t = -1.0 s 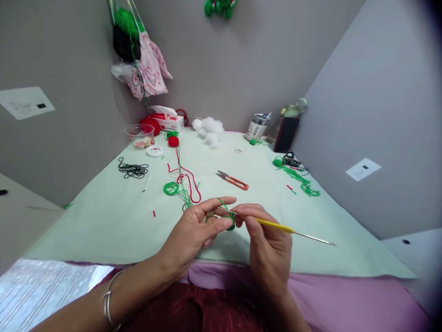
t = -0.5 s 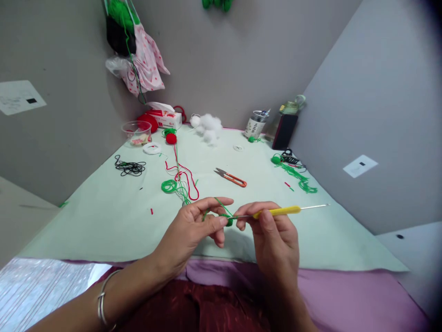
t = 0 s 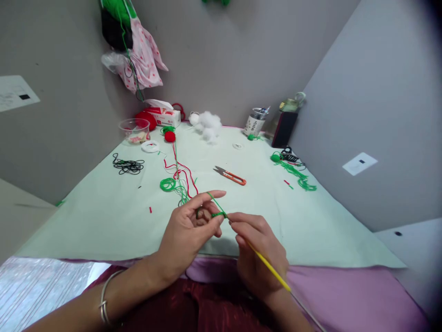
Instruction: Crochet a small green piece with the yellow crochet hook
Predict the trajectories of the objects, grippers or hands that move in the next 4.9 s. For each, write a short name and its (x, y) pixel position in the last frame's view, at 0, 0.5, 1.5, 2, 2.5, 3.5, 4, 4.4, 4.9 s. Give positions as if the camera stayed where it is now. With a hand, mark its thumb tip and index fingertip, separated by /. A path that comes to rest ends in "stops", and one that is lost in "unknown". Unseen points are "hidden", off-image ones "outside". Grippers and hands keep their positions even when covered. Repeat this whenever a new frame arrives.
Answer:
yellow crochet hook: (271, 268) (261, 279) (285, 262) (284, 222) (284, 231) (273, 257) (274, 227) (285, 226) (277, 212)
small green crochet piece: (220, 216) (219, 215) (225, 211) (227, 217) (219, 209) (222, 215) (227, 216) (222, 211) (229, 218)
right hand: (240, 236)/(227, 229) (234, 236)/(224, 227) (246, 231)/(234, 225) (258, 215)/(244, 217) (247, 217)/(238, 212) (239, 230)/(227, 221) (242, 215)/(231, 213) (252, 214)/(241, 212) (261, 209)/(245, 211)

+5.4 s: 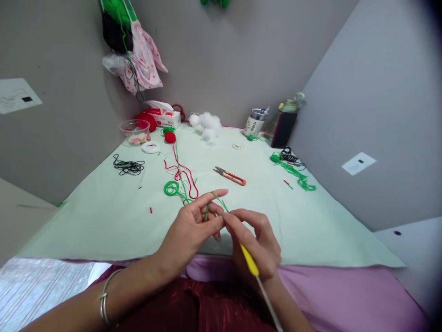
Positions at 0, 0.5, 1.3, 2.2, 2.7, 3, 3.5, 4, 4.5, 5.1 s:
yellow crochet hook: (250, 263) (284, 226) (284, 216) (244, 260) (259, 247) (282, 219) (281, 219) (285, 222) (287, 220) (280, 213)
left hand: (234, 215)/(231, 194) (230, 208)/(230, 193) (229, 206)/(233, 197) (232, 215)/(228, 191) (235, 213)/(232, 194) (231, 210)/(232, 197) (230, 213)/(232, 199) (230, 209)/(232, 195) (228, 205)/(234, 197) (231, 214)/(235, 202)
right hand: (234, 228)/(224, 218) (252, 214)/(241, 212) (256, 211)/(246, 208) (231, 228)/(221, 218) (235, 221)/(226, 213) (256, 213)/(244, 212) (260, 215)/(244, 213) (257, 215)/(243, 213) (257, 213)/(245, 210) (263, 211)/(247, 211)

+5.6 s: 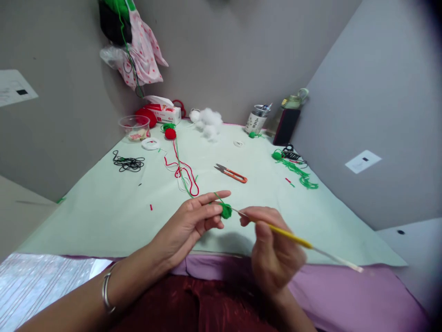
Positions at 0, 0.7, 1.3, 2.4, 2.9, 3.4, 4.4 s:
yellow crochet hook: (289, 236) (279, 220) (286, 219) (289, 231) (275, 208) (247, 259) (271, 211)
right hand: (251, 219)/(239, 213) (252, 210)/(241, 209) (262, 213)/(247, 211) (252, 216)/(241, 210) (261, 206)/(245, 208) (229, 227)/(219, 217) (239, 203)/(228, 203)

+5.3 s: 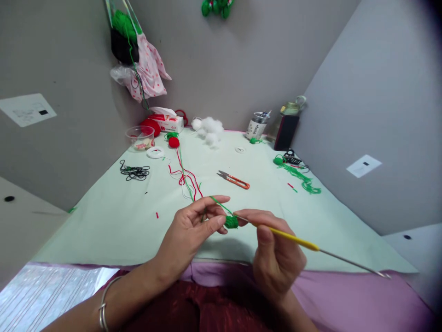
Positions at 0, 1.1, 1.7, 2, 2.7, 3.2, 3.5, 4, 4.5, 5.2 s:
yellow crochet hook: (293, 239) (304, 247) (290, 264) (258, 265) (253, 260) (276, 221) (278, 217) (287, 238) (281, 243) (285, 223)
right hand: (255, 224)/(244, 219) (260, 235)/(249, 231) (248, 238)/(234, 232) (230, 234)/(221, 223) (236, 227)/(228, 219) (250, 214)/(240, 213) (261, 215)/(246, 216) (250, 223)/(237, 219) (247, 225)/(238, 217) (259, 219)/(245, 216)

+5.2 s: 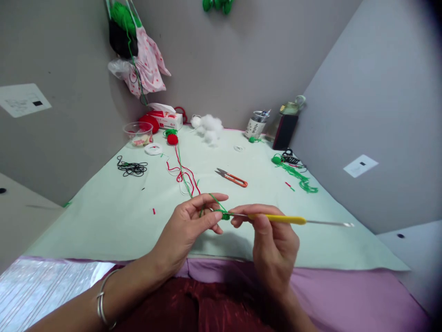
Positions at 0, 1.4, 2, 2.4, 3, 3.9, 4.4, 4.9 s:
yellow crochet hook: (282, 219) (260, 250) (276, 214) (287, 232) (278, 243) (285, 220) (276, 212) (253, 263)
left hand: (227, 210)/(228, 198) (230, 211)/(232, 199) (227, 211)/(229, 201) (228, 215)/(229, 201) (230, 216)/(226, 192) (229, 207)/(232, 198) (232, 213)/(233, 200) (234, 218)/(231, 196)
right hand: (256, 214)/(242, 211) (239, 222)/(231, 215) (258, 211)/(245, 211) (254, 223)/(241, 216) (240, 226)/(230, 219) (256, 214)/(245, 211) (259, 210)/(245, 210) (232, 230)/(223, 220)

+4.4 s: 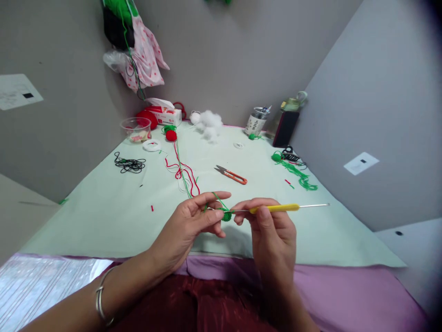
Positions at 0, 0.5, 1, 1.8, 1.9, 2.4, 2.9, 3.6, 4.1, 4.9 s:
yellow crochet hook: (276, 208) (252, 260) (274, 230) (278, 210) (282, 220) (267, 244) (275, 226) (273, 216) (274, 205) (284, 237)
left hand: (231, 210)/(232, 196) (233, 215)/(230, 193) (234, 211)/(231, 193) (229, 211)/(231, 199) (228, 211)/(230, 198) (231, 213)/(226, 190) (235, 211)/(231, 192) (235, 212)/(233, 194) (231, 214)/(236, 199) (231, 213)/(229, 195)
right hand: (259, 206)/(245, 207) (231, 227)/(222, 217) (238, 216)/(229, 210) (260, 208)/(246, 208) (255, 214)/(241, 210) (237, 224)/(226, 216) (240, 213)/(230, 207) (247, 208)/(235, 207) (263, 202)/(250, 207) (248, 221)/(236, 215)

